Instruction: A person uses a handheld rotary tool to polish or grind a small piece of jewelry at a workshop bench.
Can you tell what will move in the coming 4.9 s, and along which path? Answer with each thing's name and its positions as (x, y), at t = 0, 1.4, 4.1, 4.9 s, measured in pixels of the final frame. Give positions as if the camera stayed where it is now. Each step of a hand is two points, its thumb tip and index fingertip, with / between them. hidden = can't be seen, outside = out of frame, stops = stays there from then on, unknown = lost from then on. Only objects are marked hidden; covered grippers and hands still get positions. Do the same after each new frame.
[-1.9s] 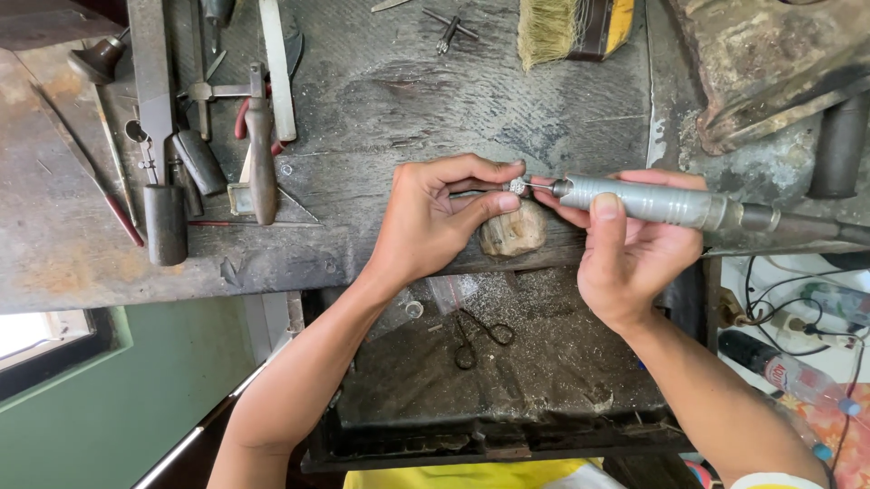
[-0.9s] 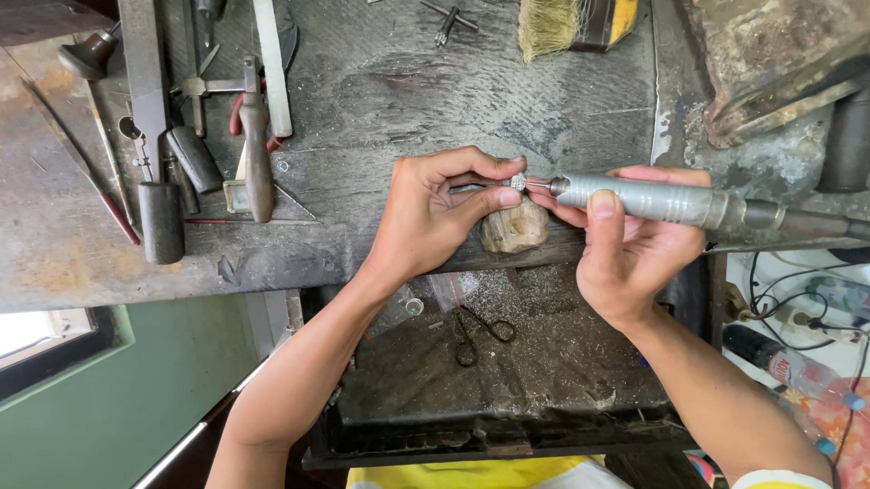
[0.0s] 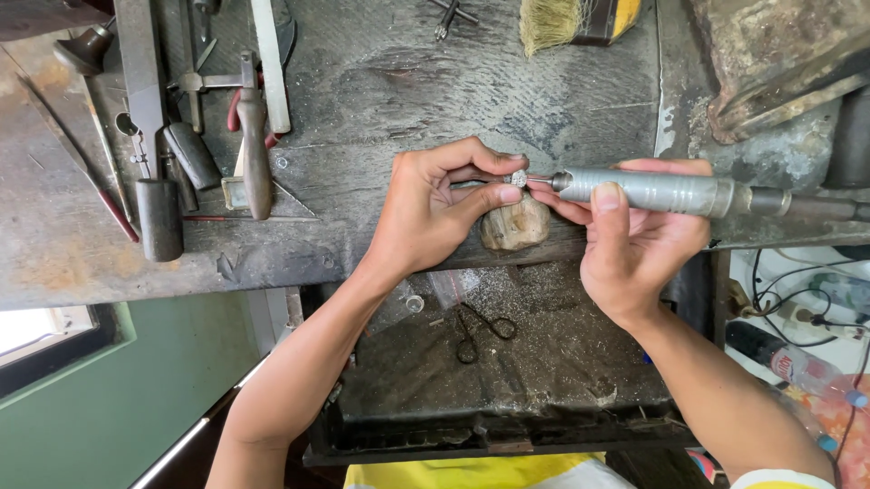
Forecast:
silver rotary tool handpiece: (647, 192) (646, 193) (648, 144) (716, 173)
left hand: (522, 193)/(512, 180) (521, 193)/(510, 179) (517, 189)/(509, 156) (517, 193)/(508, 162)

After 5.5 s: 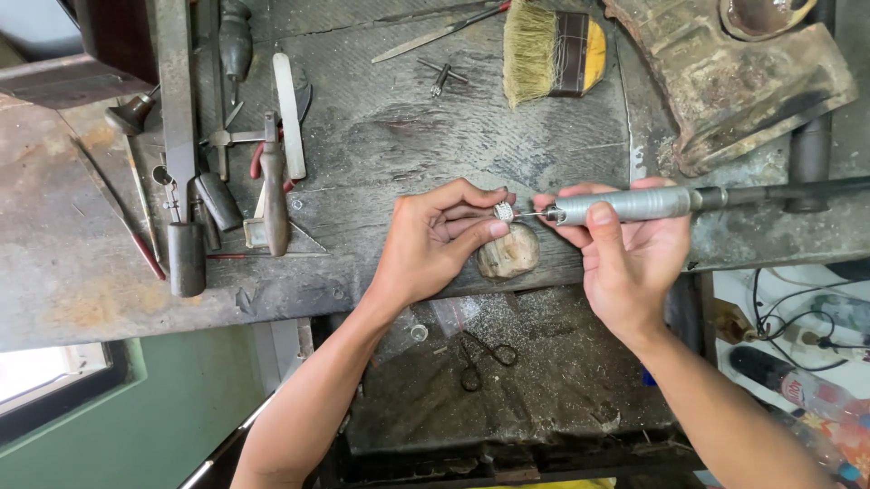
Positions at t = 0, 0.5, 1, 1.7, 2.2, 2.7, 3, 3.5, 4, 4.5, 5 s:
silver rotary tool handpiece: (628, 206) (625, 220) stops
right hand: (595, 213)/(632, 186) (583, 218)/(636, 203) (586, 221)/(643, 207) (586, 218)/(638, 205) (585, 216)/(633, 205) (585, 217)/(636, 206) (585, 217)/(634, 204) (596, 219)/(644, 208) (599, 218)/(644, 209) (591, 220)/(640, 208) (587, 216)/(639, 201)

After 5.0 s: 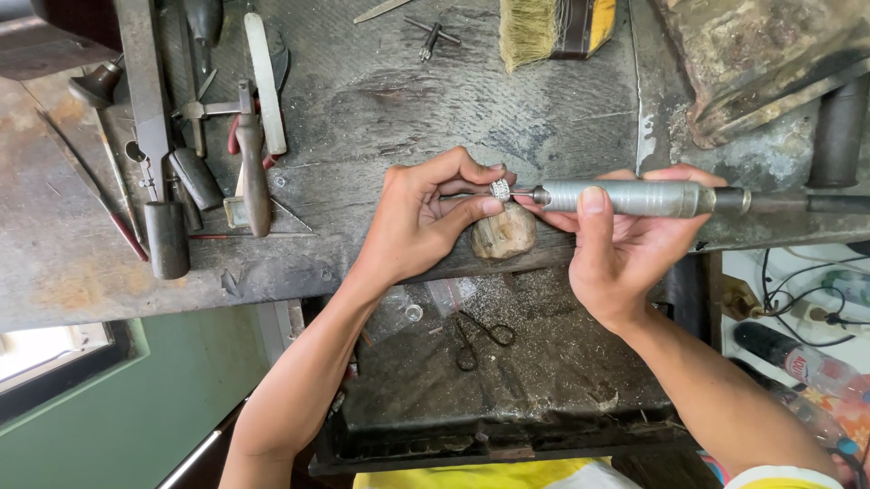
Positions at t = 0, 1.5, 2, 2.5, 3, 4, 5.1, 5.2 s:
left hand: (501, 204)/(488, 194) (500, 203)/(487, 193) (500, 204)/(489, 193) (502, 208)/(499, 188) (503, 206)/(504, 179) (500, 203)/(496, 189) stops

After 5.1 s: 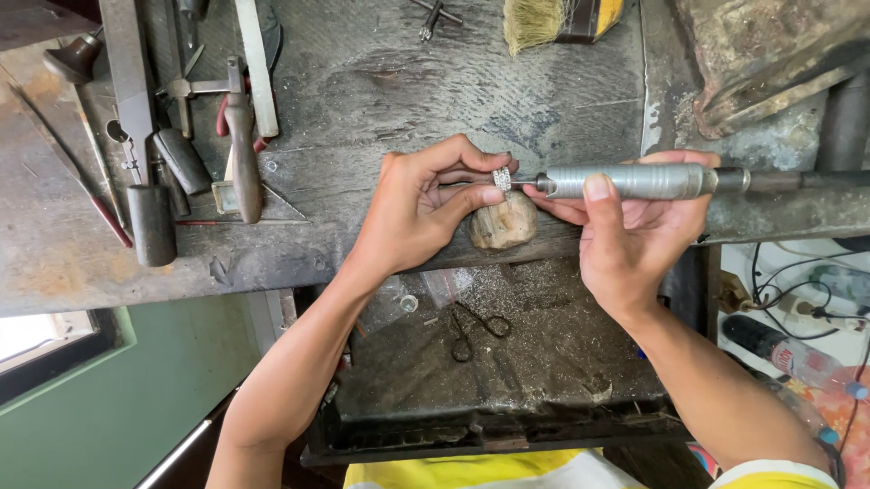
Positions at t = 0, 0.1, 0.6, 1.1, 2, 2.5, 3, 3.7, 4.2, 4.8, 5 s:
right hand: (601, 182)/(664, 159) (601, 181)/(662, 159) (599, 178)/(647, 158) (598, 177)/(648, 157) (614, 177)/(658, 155) (585, 185)/(665, 162) (585, 187)/(658, 166) (581, 182)/(654, 162) stops

